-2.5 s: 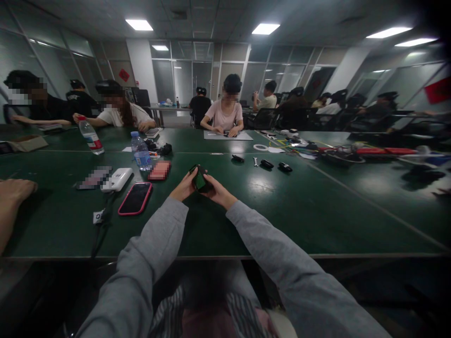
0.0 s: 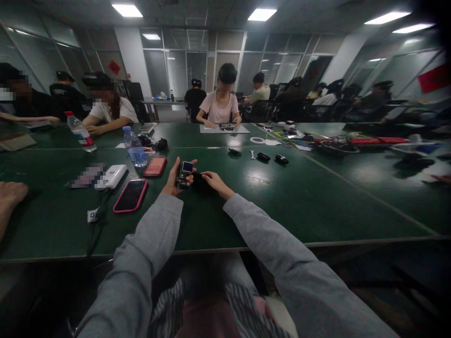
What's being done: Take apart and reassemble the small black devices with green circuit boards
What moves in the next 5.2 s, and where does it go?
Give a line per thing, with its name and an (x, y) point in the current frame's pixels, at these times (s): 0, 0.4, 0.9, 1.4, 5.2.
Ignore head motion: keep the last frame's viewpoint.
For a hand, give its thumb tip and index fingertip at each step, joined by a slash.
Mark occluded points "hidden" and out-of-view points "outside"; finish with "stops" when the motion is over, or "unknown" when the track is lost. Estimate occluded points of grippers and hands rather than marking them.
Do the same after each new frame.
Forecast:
green circuit board with small screen: (185, 175) (182, 165) (199, 163) (209, 159) hidden
left hand: (179, 158)/(196, 160) (171, 154)/(183, 155) (180, 149)/(192, 147) (183, 150)/(196, 148) (190, 163)/(190, 163)
right hand: (202, 175)/(199, 175) (202, 167)/(200, 159) (195, 171)/(201, 152) (203, 163)/(211, 154) unknown

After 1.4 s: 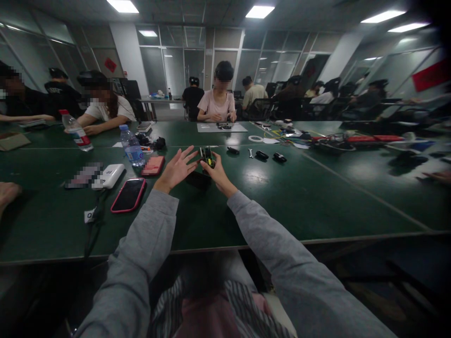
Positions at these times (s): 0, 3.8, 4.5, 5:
green circuit board with small screen: (208, 158) hidden (190, 172) (188, 172)
black plastic device casing: (199, 180) hidden (195, 172) (193, 173)
left hand: (181, 149)/(194, 147) (188, 162)/(188, 162) (186, 159)/(197, 161) (186, 160)/(195, 164)

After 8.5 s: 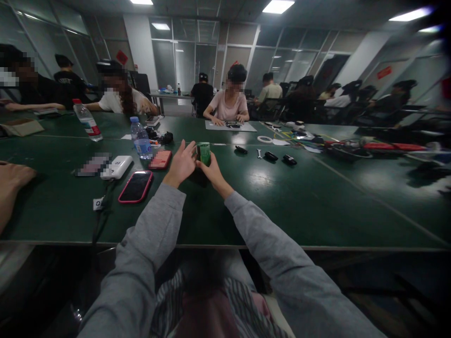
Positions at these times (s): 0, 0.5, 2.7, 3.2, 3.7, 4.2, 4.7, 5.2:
green circuit board with small screen: (204, 154) (200, 156) hidden hidden hidden (195, 169) (198, 170) (201, 172)
black plastic device casing: (200, 176) (200, 176) hidden hidden (332, 153) (191, 166) (203, 170) (207, 169)
left hand: (184, 139)/(197, 139) (172, 147)/(178, 144) (181, 158)/(183, 157) (180, 158)/(183, 158) (180, 157)/(184, 157) (194, 160)/(192, 160) (198, 159)/(202, 156) (200, 157)/(209, 161)

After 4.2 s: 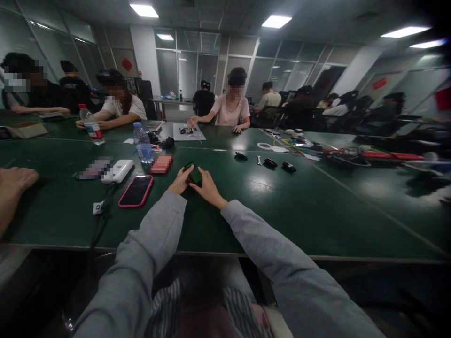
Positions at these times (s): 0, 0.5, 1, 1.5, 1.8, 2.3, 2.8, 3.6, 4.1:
green circuit board with small screen: (196, 175) (199, 176) (202, 178) (199, 177) (197, 176) (194, 174) (189, 173) (189, 172) (197, 166)
black plastic device casing: (192, 172) (204, 176) (208, 175) (204, 177) (203, 176) (209, 170) (208, 172) (209, 181) (209, 183)
left hand: (195, 166)/(193, 166) (199, 165)/(203, 162) (201, 163)/(210, 168) (200, 163)/(207, 169) (197, 163)/(206, 169) (186, 160)/(198, 164) (179, 160)/(193, 162) (180, 158)/(197, 159) (187, 152)/(197, 156)
right hand: (192, 184)/(197, 169) (204, 171)/(203, 173) (204, 173)/(212, 171) (201, 178)/(208, 172) (199, 179)/(206, 172) (207, 170)/(212, 166) (210, 170)/(211, 169) (216, 172)/(213, 174) (193, 178)/(201, 158)

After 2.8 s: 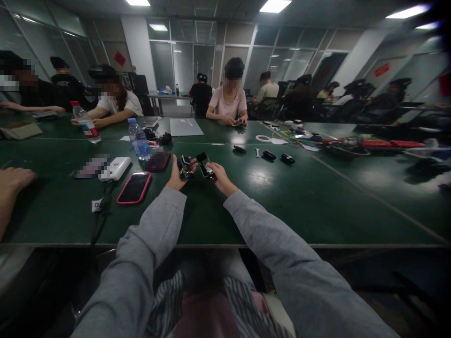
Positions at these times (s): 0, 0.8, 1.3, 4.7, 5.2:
green circuit board with small screen: (185, 167) (185, 166) (193, 159) hidden (196, 168)
black plastic device casing: (205, 165) (206, 175) (206, 176) (311, 156) (194, 165)
left hand: (175, 155)/(189, 156) (176, 152)/(193, 152) (183, 146)/(193, 150) (185, 156)/(189, 158) (196, 160)/(197, 159)
right hand: (207, 163)/(208, 163) (213, 166)/(210, 167) (189, 172)/(197, 151) (308, 158)/(319, 153) (198, 176)/(198, 159)

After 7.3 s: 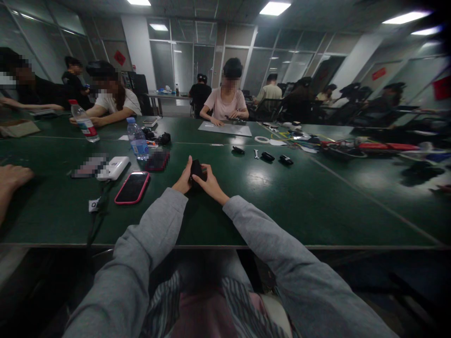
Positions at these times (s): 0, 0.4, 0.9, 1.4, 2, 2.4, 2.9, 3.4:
green circuit board with small screen: hidden hidden (187, 171) (184, 170) (175, 166) (172, 164) (174, 161) (190, 157)
black plastic device casing: (198, 172) (196, 171) (198, 166) (203, 161) (198, 167) (196, 175) stops
left hand: (190, 156)/(203, 165) (182, 156)/(201, 161) (179, 157)/(194, 159) (175, 156)/(191, 157) (163, 156)/(177, 152) (159, 155)/(172, 150) (159, 150)/(175, 148) (172, 144)/(185, 142)
right hand: (193, 176)/(199, 166) (193, 174)/(198, 163) (199, 169)/(202, 159) (197, 167)/(207, 157) (204, 166)/(202, 165) (201, 172)/(199, 176) (206, 166)/(205, 160) (185, 167)/(192, 145)

